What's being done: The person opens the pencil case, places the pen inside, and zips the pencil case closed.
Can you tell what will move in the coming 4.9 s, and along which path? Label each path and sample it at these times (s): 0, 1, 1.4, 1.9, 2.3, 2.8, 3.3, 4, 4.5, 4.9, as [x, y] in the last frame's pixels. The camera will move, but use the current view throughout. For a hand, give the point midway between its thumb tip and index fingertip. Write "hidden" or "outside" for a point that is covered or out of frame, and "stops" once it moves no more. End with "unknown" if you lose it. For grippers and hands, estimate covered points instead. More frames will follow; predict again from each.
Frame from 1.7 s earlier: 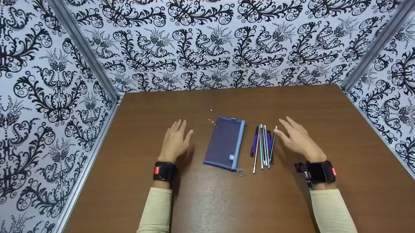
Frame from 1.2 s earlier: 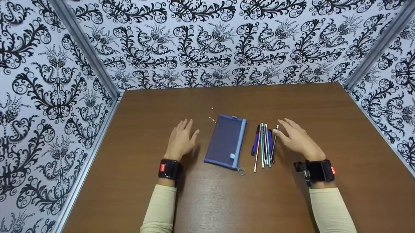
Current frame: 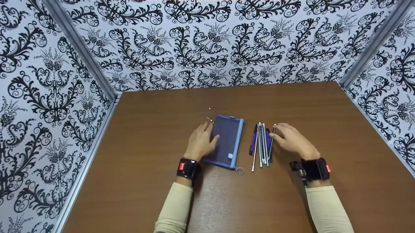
left hand: [216, 131] [233, 140] [234, 143] [234, 145] [233, 146] [231, 142] [229, 141] [227, 137] stops

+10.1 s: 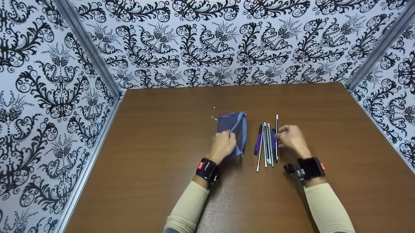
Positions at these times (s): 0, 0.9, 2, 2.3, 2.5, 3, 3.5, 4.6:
dark pencil with white end: [277, 137] [274, 134] [263, 131] [264, 130] [263, 130] [262, 127] [261, 126] [258, 126]
right hand: [278, 135] [275, 133] [265, 130] [266, 129] [266, 128] [264, 126] stops

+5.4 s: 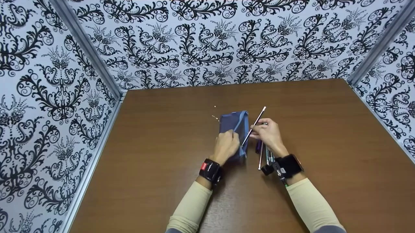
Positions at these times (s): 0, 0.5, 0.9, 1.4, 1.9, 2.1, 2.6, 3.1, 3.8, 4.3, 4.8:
dark pencil with white end: [254, 126] [251, 128] [249, 129] [247, 130] [246, 131] [246, 131] [245, 131] [245, 132] hidden hidden hidden
right hand: [256, 127] [252, 129] [250, 130] [249, 132] [247, 132] [247, 132] [247, 133] [247, 133] [249, 131] [252, 129] [257, 128]

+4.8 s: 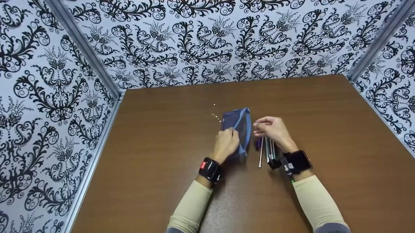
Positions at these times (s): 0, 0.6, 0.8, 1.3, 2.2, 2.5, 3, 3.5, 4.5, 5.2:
right hand: [257, 126] [268, 125] [272, 125] [275, 127] [277, 135] stops

